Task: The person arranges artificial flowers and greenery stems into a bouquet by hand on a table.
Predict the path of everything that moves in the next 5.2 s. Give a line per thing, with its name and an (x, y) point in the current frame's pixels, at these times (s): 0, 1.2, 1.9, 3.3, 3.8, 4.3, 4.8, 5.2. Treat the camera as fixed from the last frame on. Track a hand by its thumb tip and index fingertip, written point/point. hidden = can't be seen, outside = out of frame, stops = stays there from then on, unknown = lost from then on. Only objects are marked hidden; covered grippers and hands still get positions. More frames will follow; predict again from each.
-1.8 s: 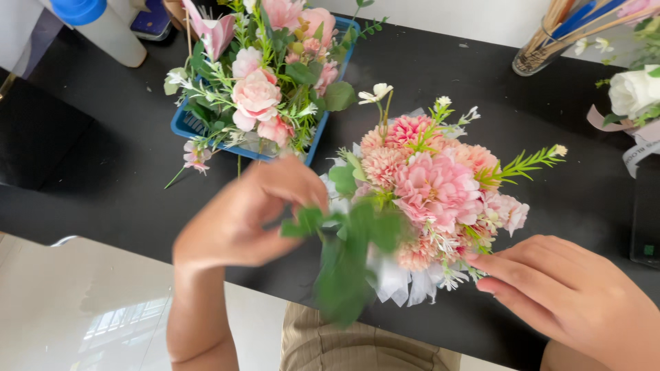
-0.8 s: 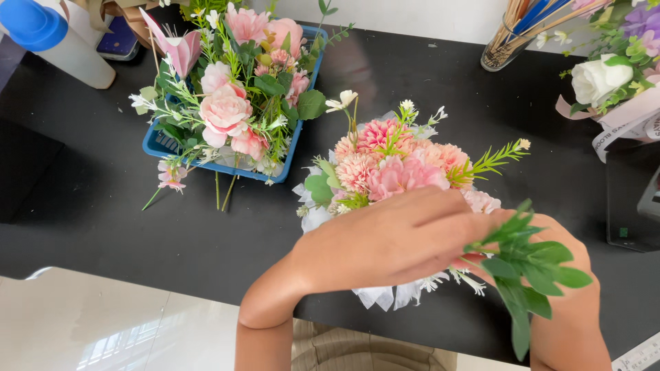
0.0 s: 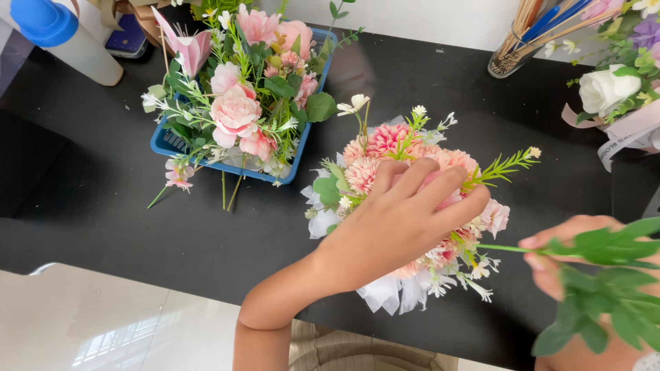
green leafy sprig: (598, 278) (635, 158) (546, 208) (495, 202) (477, 195) (471, 199) (461, 195) (459, 190)
pink flower bouquet with white wrap: (405, 201) (392, 208) (375, 216) (372, 209) stops
left hand: (438, 187)/(465, 195) (402, 224)/(403, 203) (351, 208)/(392, 210) (416, 194)/(408, 197) (422, 200)/(431, 175) (419, 198)/(431, 172) (418, 198)/(428, 173) (420, 194)/(424, 177)
right hand: (533, 253)/(531, 249) (637, 156)/(631, 146) (489, 208)/(495, 200) (454, 196)/(462, 185) (439, 192)/(447, 183) (448, 205)/(444, 184) (440, 189)/(446, 188) (434, 189)/(444, 191)

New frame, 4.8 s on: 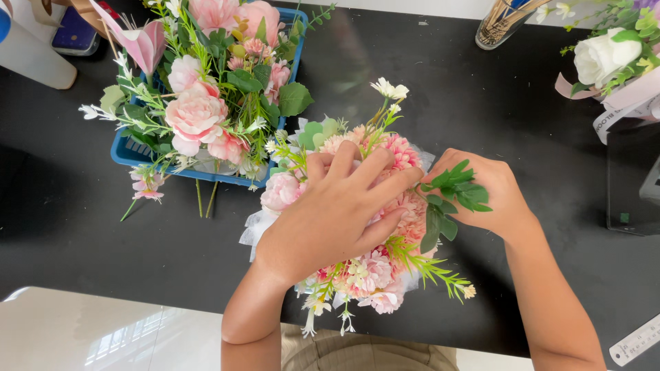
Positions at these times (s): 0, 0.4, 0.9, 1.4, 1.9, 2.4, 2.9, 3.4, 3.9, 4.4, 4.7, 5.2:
green leafy sprig: (449, 194) (446, 188) (444, 185) (445, 175) (449, 170) (460, 166) (512, 121) (505, 126) (504, 125) (495, 126) (488, 128) (482, 135)
pink flower bouquet with white wrap: (353, 216) (354, 216) (354, 217) (357, 217) (357, 211) (371, 204) (408, 159) (421, 154) (420, 151) (414, 153) stops
left hand: (400, 208)/(408, 179) (401, 204)/(405, 183) (404, 204)/(399, 198) (403, 214)/(403, 191) (361, 241)/(388, 183) (394, 177)/(394, 185) (451, 135)/(446, 137) (426, 164)/(437, 119) (382, 174)/(402, 145) (369, 170)/(395, 141) (368, 171)/(394, 146) (361, 172)/(398, 142)
right hand: (426, 187)/(432, 187) (419, 188)/(430, 190) (427, 188)/(436, 193) (445, 186)/(430, 182) (439, 177)/(430, 177) (463, 173)/(446, 173) (494, 139)/(491, 130) (495, 141)/(483, 131) (494, 139)/(484, 130) (482, 139)/(476, 133) (476, 139)/(471, 133) (471, 145)/(468, 150)

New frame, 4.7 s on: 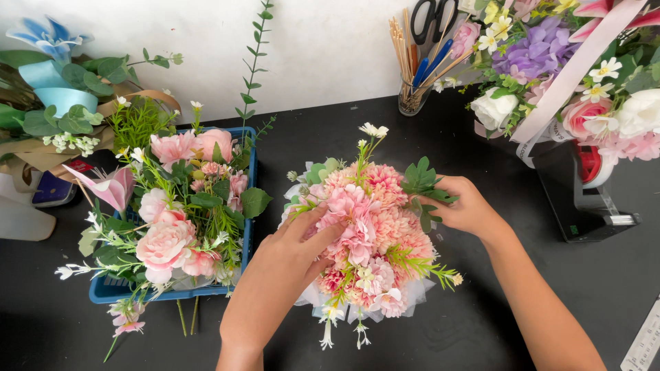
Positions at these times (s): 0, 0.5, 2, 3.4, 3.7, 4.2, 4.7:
green leafy sprig: (424, 188) (419, 196) (413, 199) (412, 202) (412, 203) (412, 206) (416, 203)
right hand: (418, 199)/(412, 194) (414, 206)/(411, 211) (409, 211)/(408, 210) (424, 202)/(426, 205) (425, 204)/(424, 205) (425, 201)/(419, 202) (437, 205)/(423, 206)

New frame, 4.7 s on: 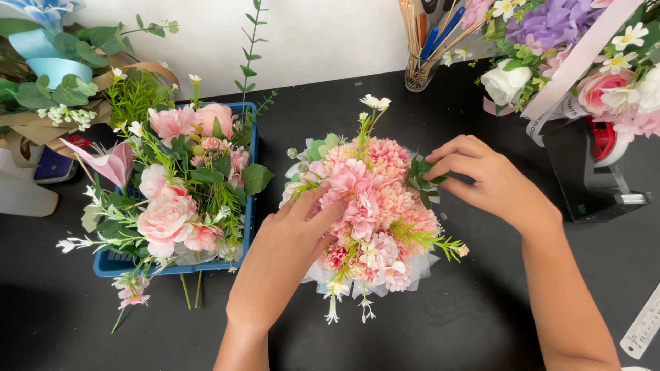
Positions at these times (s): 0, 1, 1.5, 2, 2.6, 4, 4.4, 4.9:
right hand: (443, 180)/(428, 182) (430, 196)/(420, 175) (429, 173)/(423, 172) (431, 176)/(424, 180) (424, 182)/(419, 190) (461, 173)/(446, 183) (428, 184)/(415, 164) (430, 188)/(417, 169)

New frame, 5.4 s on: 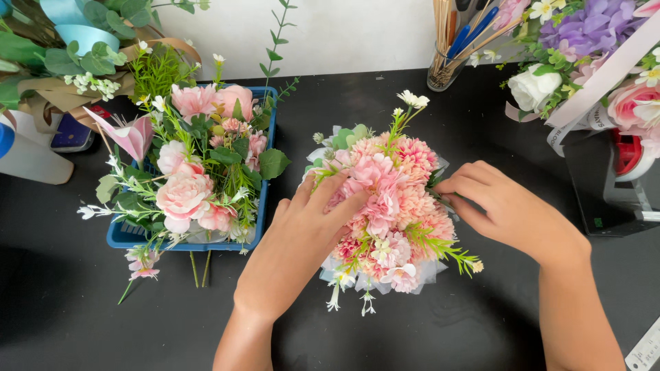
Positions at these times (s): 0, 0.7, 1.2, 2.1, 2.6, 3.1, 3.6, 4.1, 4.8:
green leafy sprig: (436, 185) (425, 262) (425, 262) (425, 262) (425, 262) (423, 264) (429, 262) (435, 270) (425, 263)
left hand: (332, 227)/(363, 193) (358, 239)/(374, 221) (360, 231)/(363, 222) (411, 255)/(408, 240) (417, 267)/(432, 228) (414, 277)/(433, 227) (415, 281)/(427, 224) (403, 258)/(419, 263) (391, 258)/(393, 247)
right hand: (453, 202)/(436, 196) (431, 163)/(411, 169) (434, 155)/(419, 168) (435, 165)/(427, 159) (478, 273)/(471, 272) (440, 259)/(453, 255) (458, 261)/(467, 263) (452, 261)/(446, 252) (448, 262)/(434, 241)

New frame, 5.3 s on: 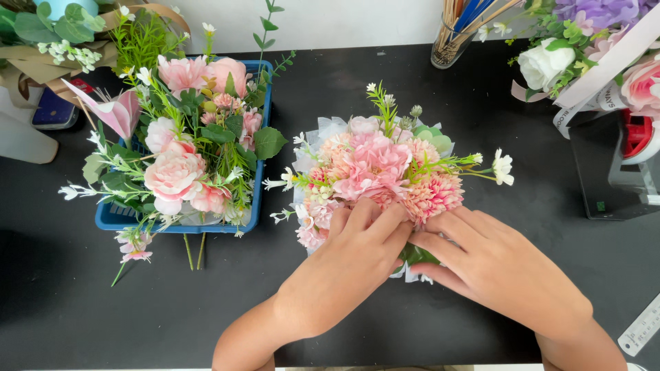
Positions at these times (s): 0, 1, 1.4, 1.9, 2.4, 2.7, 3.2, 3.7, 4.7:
green leafy sprig: (417, 254) (407, 262) (401, 260) stops
pink flower bouquet with white wrap: (375, 189) (374, 193) (373, 197) (366, 199) stops
left hand: (373, 237)/(386, 236) (386, 249)/(387, 242) (369, 234)/(379, 199) (316, 263)/(357, 231) (323, 266)/(356, 241) (320, 267)/(355, 241) (321, 270)/(351, 248) stops
right hand: (413, 268)/(418, 237) (437, 255)/(417, 251) (448, 280)/(432, 265) (345, 215)/(338, 199) (254, 147)/(254, 139) (256, 162)/(225, 140) (243, 152)/(222, 145) (234, 133)/(203, 106) (250, 148)/(229, 142)

